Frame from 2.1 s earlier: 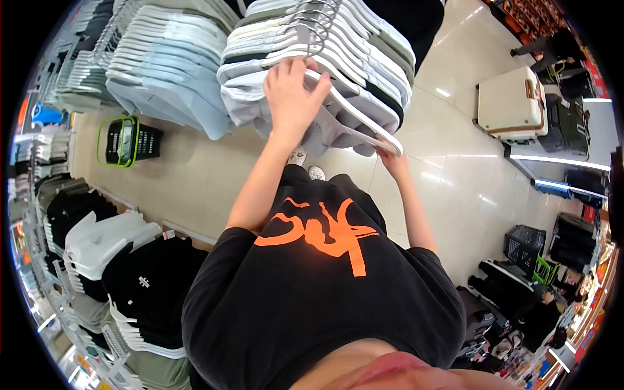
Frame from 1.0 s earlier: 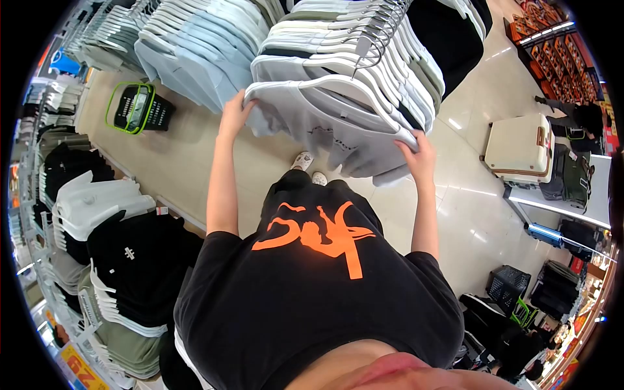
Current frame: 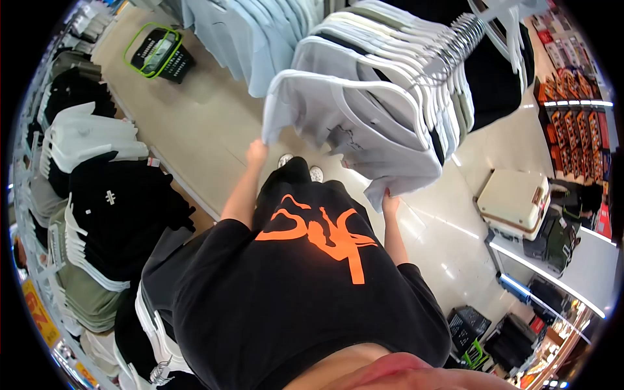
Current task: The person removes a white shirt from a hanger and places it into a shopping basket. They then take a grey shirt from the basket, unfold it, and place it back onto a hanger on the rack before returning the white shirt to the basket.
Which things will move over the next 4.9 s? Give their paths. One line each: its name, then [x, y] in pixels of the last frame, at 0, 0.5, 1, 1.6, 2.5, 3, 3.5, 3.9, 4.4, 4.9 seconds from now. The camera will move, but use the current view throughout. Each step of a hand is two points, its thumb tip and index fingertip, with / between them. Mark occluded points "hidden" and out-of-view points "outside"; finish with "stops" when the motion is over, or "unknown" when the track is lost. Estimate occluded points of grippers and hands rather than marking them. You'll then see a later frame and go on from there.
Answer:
grey T-shirt: [349, 136] [351, 130] [343, 124] [343, 124] hidden hidden hidden hidden hidden hidden
black and green shopping basket: [161, 54] [161, 54] [161, 54] [161, 54] [161, 54] [161, 54] [154, 49] [155, 49] [142, 42] [151, 45]
left hand: [265, 143]/[263, 142] [262, 141]/[261, 139] [192, 202]/[195, 203] [187, 200]/[192, 203] [115, 123]/[117, 122] [113, 115]/[115, 116] [104, 83]/[106, 83] [104, 66]/[107, 66] [106, 68]/[108, 69] [147, 54]/[148, 53]
right hand: [386, 187]/[390, 187] [356, 168]/[361, 171] [262, 146]/[265, 145] [196, 115]/[199, 115] [151, 76]/[154, 76] [133, 67]/[134, 68] [128, 45]/[130, 46] [138, 51]/[139, 54] [120, 48]/[122, 49] [137, 49]/[139, 49]

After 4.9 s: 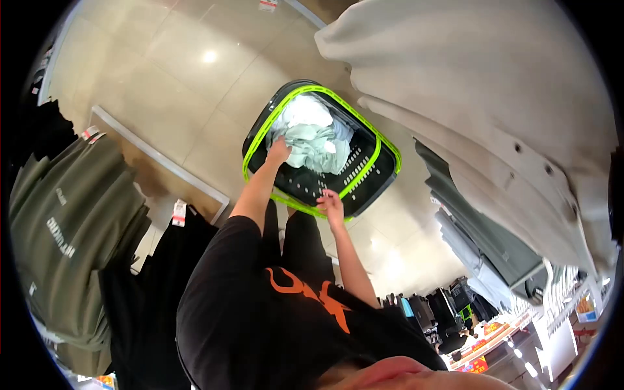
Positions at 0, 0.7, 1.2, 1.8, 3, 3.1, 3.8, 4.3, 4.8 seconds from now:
white polo shirt: [306, 111] [313, 133] [358, 384] outside [346, 363] [358, 352] [378, 297] [371, 291] [357, 293]
left hand: [289, 147]/[283, 136] [316, 160]/[315, 157] outside [318, 347]/[283, 343] outside outside [344, 340]/[329, 319] [337, 350]/[327, 338] [322, 375]/[309, 365]
right hand: [325, 197]/[324, 191] [327, 220]/[325, 215] [370, 274]/[363, 252] outside [368, 339]/[369, 321] [382, 327]/[383, 309] [456, 312]/[459, 309] [413, 294]/[415, 291] [397, 293]/[398, 289]

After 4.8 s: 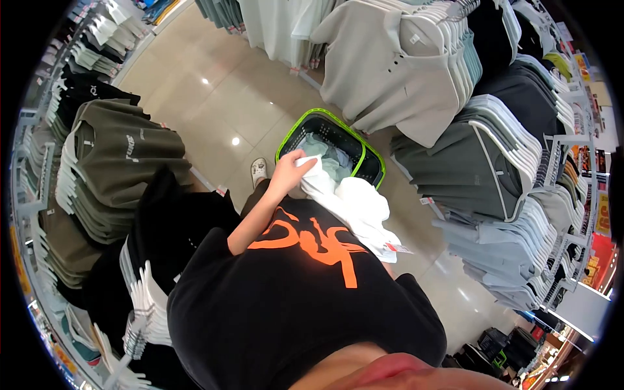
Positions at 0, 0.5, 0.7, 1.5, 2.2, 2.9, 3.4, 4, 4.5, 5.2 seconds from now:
white polo shirt: [351, 203] [241, 112] [212, 93] [199, 15] outside outside outside outside outside outside
left hand: [315, 162]/[308, 166] [195, 87]/[183, 93] [173, 71]/[162, 77] outside outside outside outside outside outside outside
right hand: [399, 253]/[400, 255] [297, 145]/[296, 147] [264, 118]/[263, 122] [216, 27]/[214, 26] outside outside outside outside outside outside

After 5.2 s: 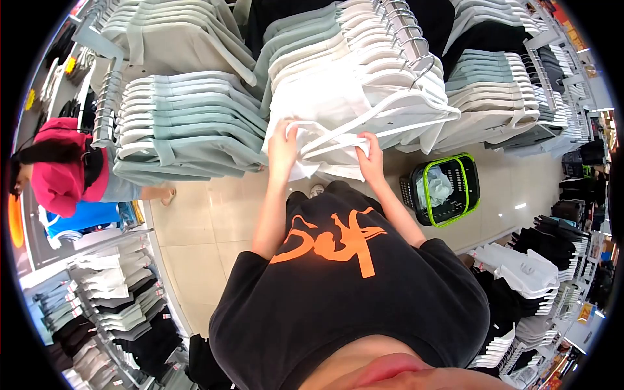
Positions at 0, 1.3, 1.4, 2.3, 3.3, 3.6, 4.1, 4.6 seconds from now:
white polo shirt: [327, 154] [411, 137] [416, 140] [441, 142] [451, 144] [455, 149] [425, 150] [408, 142]
white plastic hanger: [395, 101] [417, 97] [417, 97] [413, 101] [412, 101] [408, 102] [397, 97] [393, 93]
left hand: [296, 125]/[296, 121] [412, 102]/[401, 92] [410, 101]/[398, 91] [419, 100]/[402, 89] [427, 95]/[401, 82] [427, 96]/[403, 83] [411, 99]/[388, 91] [377, 103]/[372, 106]
right hand: [358, 147]/[361, 136] [431, 127]/[447, 116] [443, 120]/[454, 107] [474, 136]/[480, 141] [488, 146]/[487, 133] [460, 177]/[456, 163] [423, 162]/[418, 153] [410, 144]/[404, 136]

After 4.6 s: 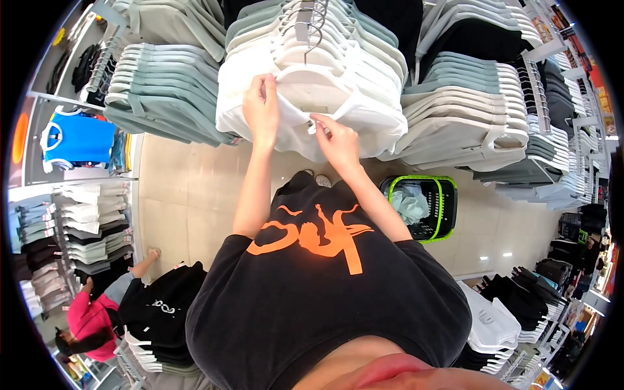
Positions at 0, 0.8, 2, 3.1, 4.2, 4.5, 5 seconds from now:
white polo shirt: [312, 122] [303, 111] [301, 113] [298, 110] [295, 112] stops
left hand: [271, 76]/[274, 81] [290, 120]/[285, 113] [295, 117]/[297, 112] [295, 124]/[293, 120] [290, 136]/[290, 132] [285, 134]/[283, 130] [284, 133]/[282, 129]
right hand: [319, 125]/[314, 116] [313, 126]/[333, 124] [318, 127]/[310, 129] [304, 128]/[305, 128] [302, 133]/[302, 133] [297, 133]/[299, 131] [296, 132]/[299, 131]

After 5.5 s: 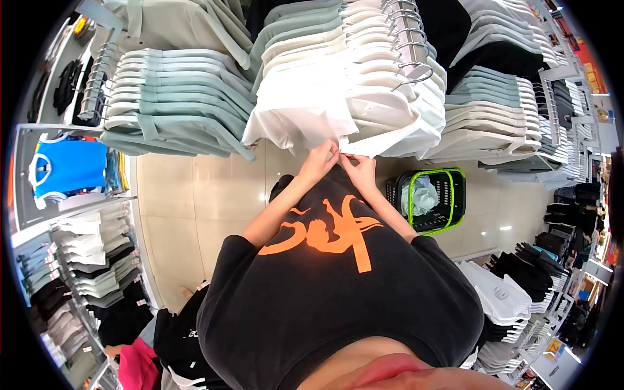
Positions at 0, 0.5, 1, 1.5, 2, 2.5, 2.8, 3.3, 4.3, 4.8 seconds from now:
white polo shirt: [341, 129] [341, 130] [345, 127] [345, 130] [347, 129] [348, 127] [350, 130] [351, 131] [354, 132] [357, 130]
left hand: [338, 154]/[332, 150] [337, 153]/[328, 148] [339, 155]/[329, 152] [341, 157]/[332, 153] [341, 153]/[331, 152] [355, 139]/[349, 127] [359, 146]/[358, 140] [360, 143]/[356, 136] [358, 158]/[358, 149] [362, 160]/[364, 152]
right hand: [342, 157]/[344, 152] [346, 157]/[349, 149] [345, 156]/[348, 150] [351, 159]/[350, 154] [356, 147]/[356, 149] [357, 153]/[360, 151] [358, 156]/[359, 153] [356, 161]/[355, 158] [365, 159]/[364, 153] [371, 164]/[373, 156]

